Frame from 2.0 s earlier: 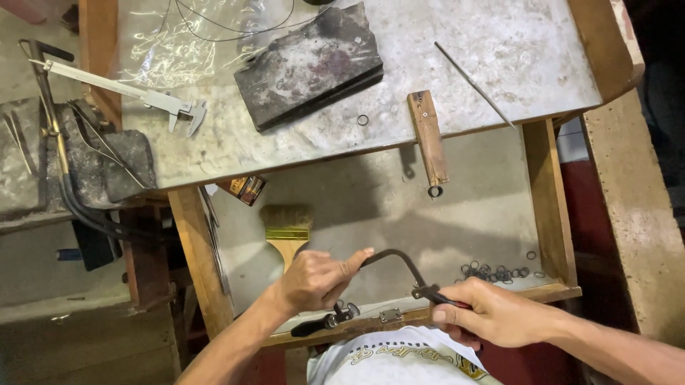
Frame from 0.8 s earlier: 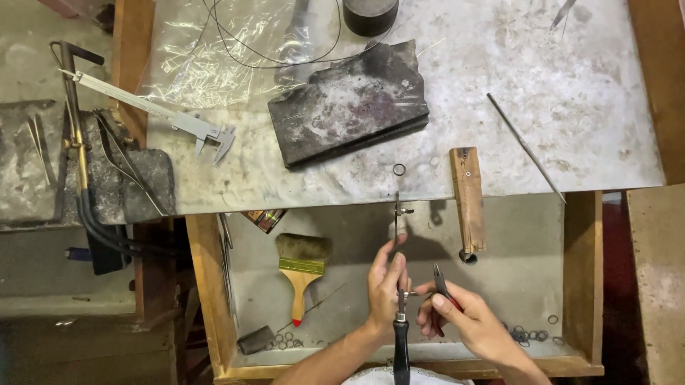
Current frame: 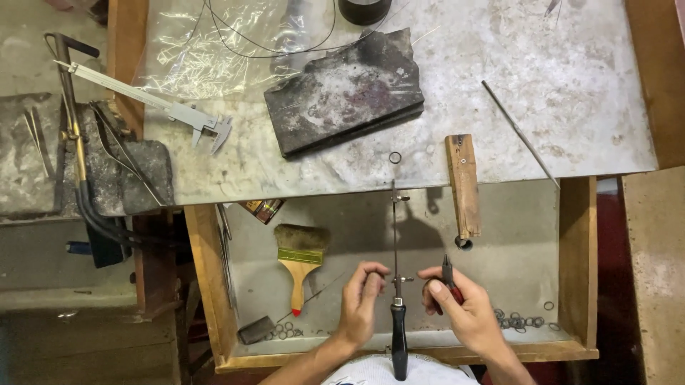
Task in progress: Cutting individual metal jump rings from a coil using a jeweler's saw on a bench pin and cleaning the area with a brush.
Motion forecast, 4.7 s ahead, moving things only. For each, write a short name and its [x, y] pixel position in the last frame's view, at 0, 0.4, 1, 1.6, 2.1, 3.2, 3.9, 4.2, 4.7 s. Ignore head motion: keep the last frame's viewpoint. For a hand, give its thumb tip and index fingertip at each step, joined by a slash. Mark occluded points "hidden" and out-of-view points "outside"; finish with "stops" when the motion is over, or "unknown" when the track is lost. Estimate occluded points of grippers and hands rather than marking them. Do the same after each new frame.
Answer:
red-handled pliers: [451, 284] [444, 280] [446, 281] [436, 282] stops
left hand: [377, 278]/[389, 274] [400, 260]/[404, 269] [381, 266]/[384, 273] [407, 305]/[397, 317] [412, 315]/[411, 317] [399, 260]/[401, 270] stops
right hand: [432, 285]/[420, 280] [422, 286]/[415, 274] [424, 286]/[417, 274] [410, 290]/[408, 276] [413, 283]/[411, 281] [411, 282]/[412, 276] [408, 286]/[412, 280] [409, 284]/[414, 286] [406, 293]/[408, 268]

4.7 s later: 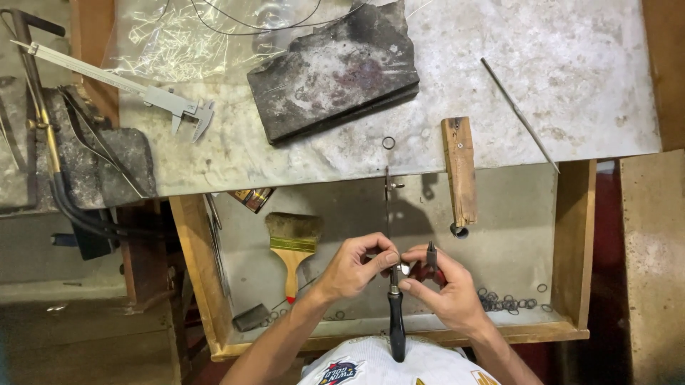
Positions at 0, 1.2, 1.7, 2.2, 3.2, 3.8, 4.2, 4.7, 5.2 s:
jeweler's saw: [394, 267] [392, 267] [392, 266] [394, 264] [507, 274] [490, 236] [488, 232] [496, 242] [464, 246]
red-handled pliers: [431, 267] [426, 269] [428, 273] [563, 131] [602, 109] stops
left hand: [397, 255]/[396, 261] [384, 234]/[378, 206] [394, 237]/[381, 204] [395, 233]/[385, 205] [444, 266]/[450, 245] [446, 228]/[454, 212] [450, 228]/[458, 208] [454, 230]/[464, 216] [450, 226]/[455, 205]
right hand: [402, 283]/[404, 258] [431, 281]/[414, 247] [422, 284]/[420, 276] [554, 147]/[558, 125] [485, 324]/[482, 284] [483, 279]/[482, 256] [482, 274]/[481, 254] [464, 288]/[470, 257] [451, 286]/[461, 264]

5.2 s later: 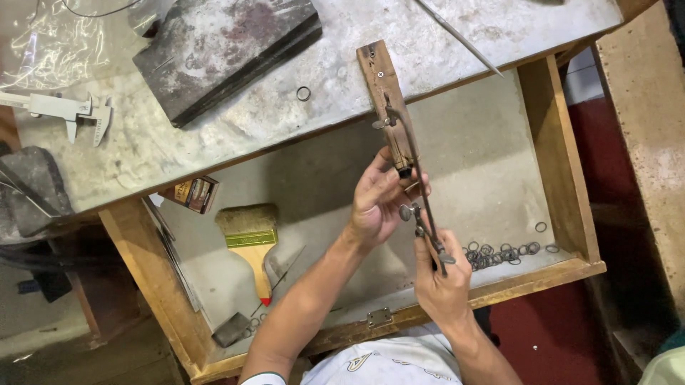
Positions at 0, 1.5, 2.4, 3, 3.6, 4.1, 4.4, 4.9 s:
jeweler's saw: [422, 195] [427, 213] [433, 224] [441, 229] [426, 222] [426, 215] [422, 210] [422, 210]
right hand: [417, 243]/[423, 215] [418, 252]/[425, 228] [422, 260]/[431, 240] [425, 258]/[436, 243] [421, 258]/[430, 238] [421, 259]/[429, 232] [419, 256]/[425, 228] [422, 262]/[428, 230]

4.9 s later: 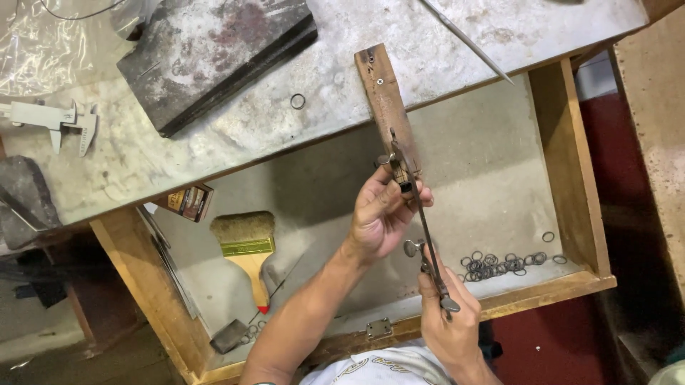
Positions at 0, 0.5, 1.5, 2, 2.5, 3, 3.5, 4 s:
jeweler's saw: [424, 227] [420, 222] [421, 215] [415, 196] [413, 191] [423, 228] [433, 250] [425, 260]
small cut wire ring: hidden hidden hidden hidden hidden hidden [412, 235] [414, 252]
left hand: [398, 187]/[407, 168] [399, 189]/[406, 165] [398, 186]/[405, 158] [396, 186]/[402, 158] [396, 184]/[404, 152] [404, 203]/[409, 167] [403, 242]/[396, 202] [406, 254]/[418, 255]
right hand: [423, 282]/[430, 249] [420, 273]/[428, 240] [417, 266]/[425, 233] [410, 248]/[423, 213] [416, 251]/[421, 218] [421, 282]/[431, 249] [422, 296]/[433, 272] [419, 299]/[423, 275]

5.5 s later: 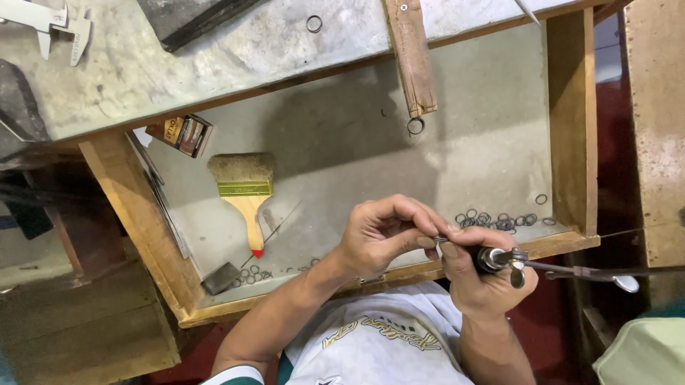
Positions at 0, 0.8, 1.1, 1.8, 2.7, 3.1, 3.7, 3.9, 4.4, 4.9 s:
jeweler's saw: [557, 272] [616, 194] [580, 143] [534, 73] [519, 182] [544, 198] stops
dark wire coil: [415, 126] [415, 124] [414, 123] [415, 128] [417, 175] [428, 183] [419, 250] [423, 204] [452, 212] [457, 229]
single metal jump ring: [314, 24] [314, 24] [314, 24] [314, 24] [314, 24] [314, 24] [320, 31] [330, 62] [427, 207] hidden
left hand: [429, 238]/[431, 232] [394, 124]/[412, 105] [400, 126]/[415, 108] [401, 129]/[409, 122] [414, 197]/[403, 169] [415, 177]/[423, 168] [344, 51]/[320, 33] [333, 66]/[332, 63] [429, 225]/[424, 210] [432, 241]/[427, 226]
right hand: [448, 242]/[460, 237] [489, 213]/[496, 208] [454, 183]/[467, 172] [413, 144]/[429, 125] [495, 230]/[520, 218] [426, 192]/[429, 174] [413, 252]/[420, 246] [422, 213]/[423, 198] [443, 223]/[456, 204] [451, 236]/[458, 214]

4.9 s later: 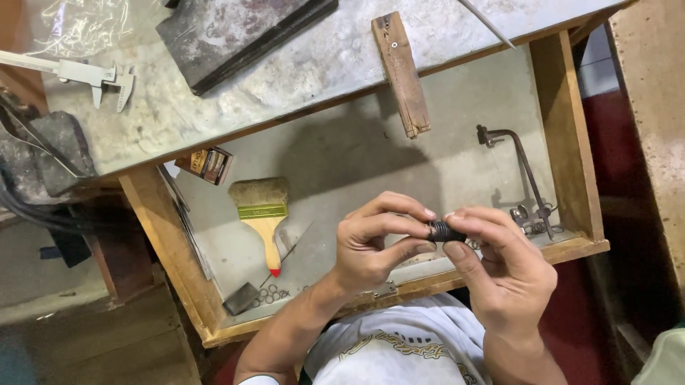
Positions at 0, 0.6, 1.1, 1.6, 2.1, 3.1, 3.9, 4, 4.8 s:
dark wire coil: [446, 231] [444, 238] [446, 238] [445, 239] [443, 238] [419, 228] [425, 258] [424, 262] [440, 244]
thin metal needle file: [486, 22] [486, 22] [486, 22] [486, 22] [486, 22] [462, 4] [556, 216] [555, 231] [524, 347]
left hand: [432, 248]/[426, 234] [430, 252]/[427, 240] [429, 249]/[429, 238] [429, 248]/[429, 239] [427, 248]/[427, 239] [402, 237]/[399, 228] [408, 265]/[403, 257] [404, 269]/[403, 262] [423, 254]/[421, 245]
right hand: [450, 243]/[455, 222] [445, 249]/[455, 230] [446, 248]/[454, 229] [446, 247]/[454, 228] [444, 247]/[451, 228] [490, 40]/[513, 29] [536, 230]/[531, 224] [529, 250]/[529, 244] [462, 270]/[484, 277]

